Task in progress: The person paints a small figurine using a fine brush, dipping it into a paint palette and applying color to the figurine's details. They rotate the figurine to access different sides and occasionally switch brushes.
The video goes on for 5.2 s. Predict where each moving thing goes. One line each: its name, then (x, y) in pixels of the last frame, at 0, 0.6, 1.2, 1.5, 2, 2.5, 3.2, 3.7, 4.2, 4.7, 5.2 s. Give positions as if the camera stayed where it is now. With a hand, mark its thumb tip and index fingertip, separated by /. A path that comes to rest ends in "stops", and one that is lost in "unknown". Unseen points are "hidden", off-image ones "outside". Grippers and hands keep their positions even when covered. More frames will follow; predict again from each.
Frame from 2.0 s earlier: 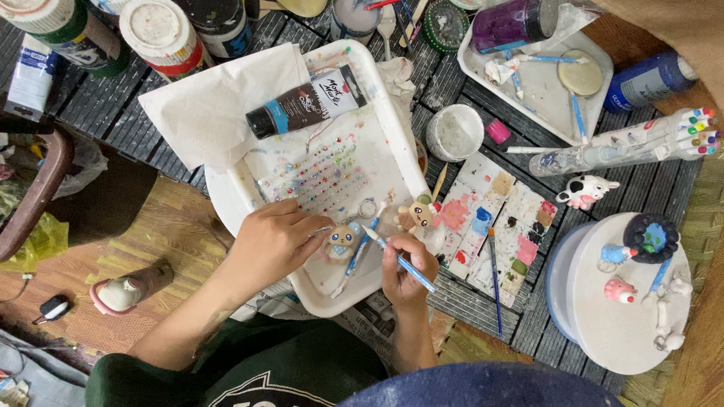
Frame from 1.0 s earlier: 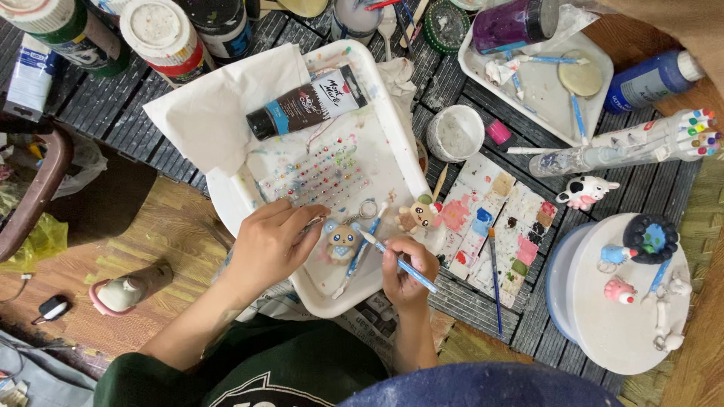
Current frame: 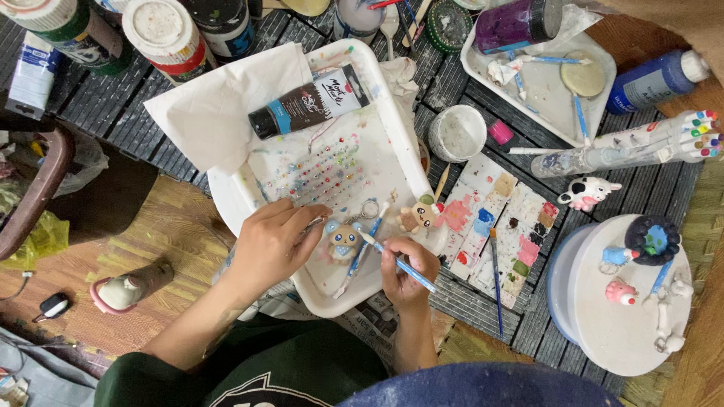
light blue sculpting tool with white tips: (397, 261) (397, 258) (395, 259) (409, 266) (501, 278) (493, 210) (388, 156) (386, 146) stops
metal tweezers: (313, 222) (314, 222) (314, 222) (311, 224) (252, 176) (351, 157) (347, 152) (345, 148) (377, 157) stops
large white paint-stained tray: (330, 181) (330, 181) (330, 181) (330, 181) (330, 181) (330, 181) (330, 181) (330, 181) (330, 181) (329, 179) (336, 165)
left hand: (319, 225)/(323, 211) (319, 224)/(323, 212) (319, 226)/(323, 213) (313, 225)/(315, 219) (255, 186)/(262, 177) (360, 165)/(361, 153) (356, 164)/(342, 152) (359, 143)/(355, 132) (350, 163)/(356, 139) (284, 212)/(287, 200) (342, 245)/(352, 236)
right hand: (385, 246)/(393, 243) (389, 246)/(396, 243) (385, 246)/(392, 243) (399, 254)/(405, 249) (497, 255)/(501, 244) (483, 209)/(482, 195) (383, 178)/(381, 161) (380, 216)/(387, 209) (387, 219)/(403, 213) (467, 196)/(481, 193) (487, 309)/(508, 305)

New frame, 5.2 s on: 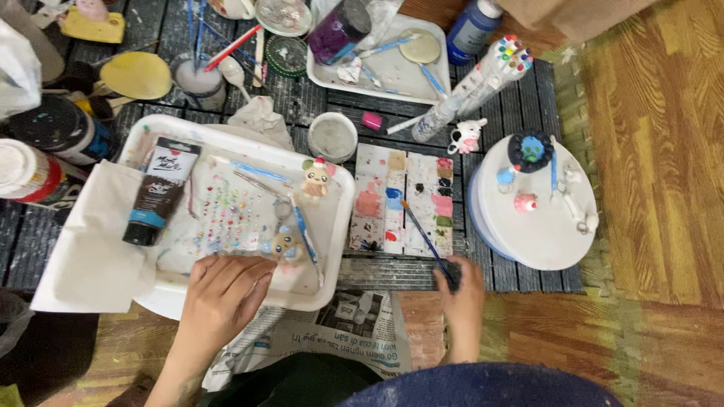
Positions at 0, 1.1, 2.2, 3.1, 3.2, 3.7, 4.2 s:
dark blue paintbrush: (429, 242) (524, 312) (382, 239) (375, 230) stops
right hand: (439, 271)/(453, 259) (533, 318)/(521, 311) (405, 238)/(396, 240) (394, 227)/(385, 229) stops

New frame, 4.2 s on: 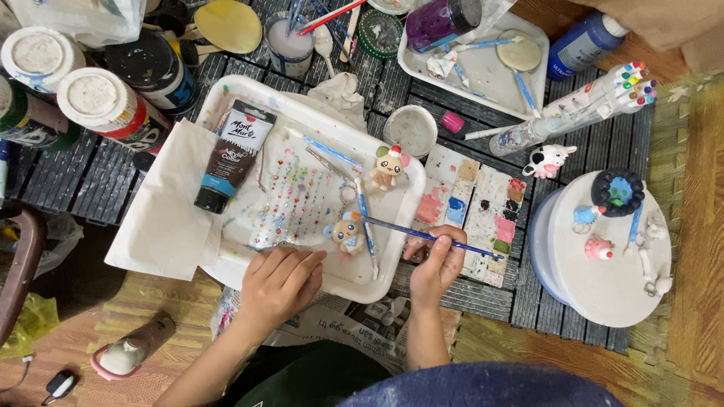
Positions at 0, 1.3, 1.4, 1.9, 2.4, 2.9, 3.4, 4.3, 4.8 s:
dark blue paintbrush: (428, 236) (431, 237) (434, 237) (431, 237) (432, 238) (433, 240) (434, 242) (417, 245) (417, 247)
right hand: (447, 236)/(436, 234) (446, 235)/(437, 233) (452, 234)/(441, 234) (448, 236)/(437, 236) (449, 236)/(440, 236) (449, 238)/(439, 237) (454, 243)/(444, 241) (430, 244)/(421, 242) (431, 245)/(422, 243)

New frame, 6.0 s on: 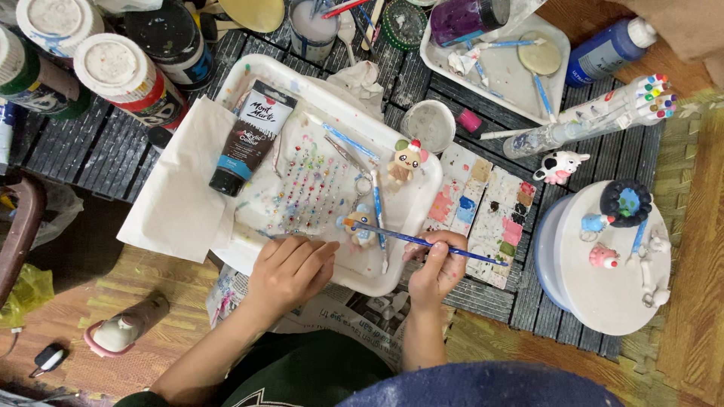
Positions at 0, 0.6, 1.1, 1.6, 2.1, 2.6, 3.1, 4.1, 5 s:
dark blue paintbrush: (427, 243) (421, 247) (435, 247) (438, 242) (500, 254) (509, 303) (462, 255) (425, 215) (438, 219)
right hand: (441, 243)/(432, 240) (435, 246)/(427, 243) (450, 244)/(440, 242) (456, 241)/(447, 239) (528, 264)/(514, 261) (527, 307)/(516, 305) (487, 258)/(476, 255) (441, 207)/(429, 209) (457, 210)/(446, 214)

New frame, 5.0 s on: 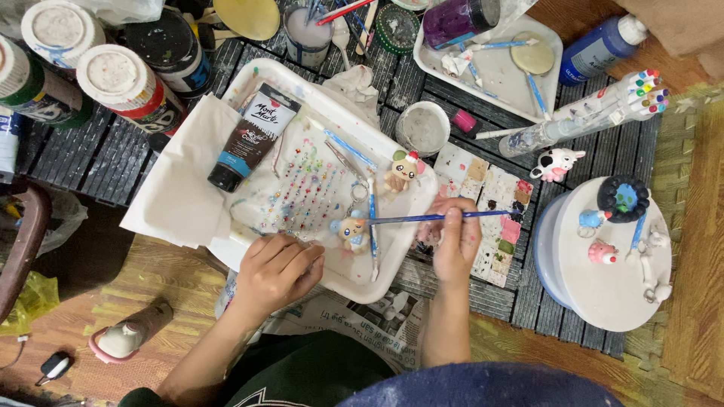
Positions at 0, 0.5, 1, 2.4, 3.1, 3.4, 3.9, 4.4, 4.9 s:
dark blue paintbrush: (434, 217) (424, 231) (449, 222) (503, 262) (502, 299) (510, 302) (433, 251) (440, 239) (445, 231)
right hand: (453, 208)/(442, 212) (438, 223)/(427, 226) (469, 216)/(457, 218) (521, 260)/(512, 260) (518, 303)/(510, 298) (525, 304)/(518, 300) (444, 250)/(435, 247) (460, 235)/(449, 235) (462, 226)/(451, 226)

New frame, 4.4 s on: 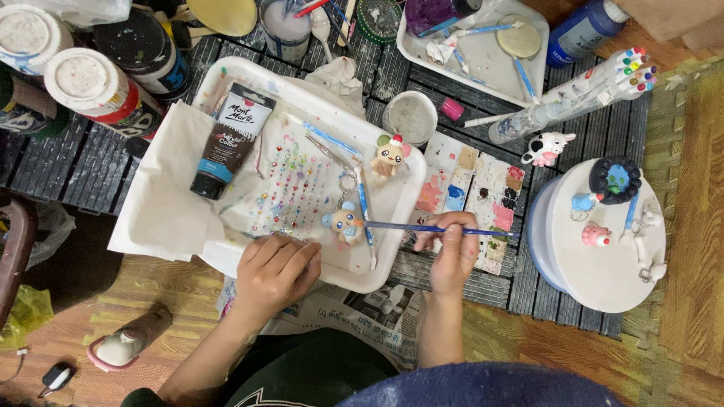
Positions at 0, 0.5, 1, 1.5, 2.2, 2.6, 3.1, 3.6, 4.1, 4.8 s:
dark blue paintbrush: (434, 228) (439, 220) (434, 222) (434, 250) (518, 277) (492, 287) (468, 264) (445, 240) (433, 252) (431, 261)
right hand: (453, 224)/(443, 224) (455, 214)/(444, 215) (452, 217)/(442, 220) (438, 248)/(431, 244) (535, 281)/(525, 280) (497, 283)/(491, 280) (481, 259)/(473, 259) (460, 235)/(450, 237) (445, 247)/(433, 248) (446, 258)/(432, 259)

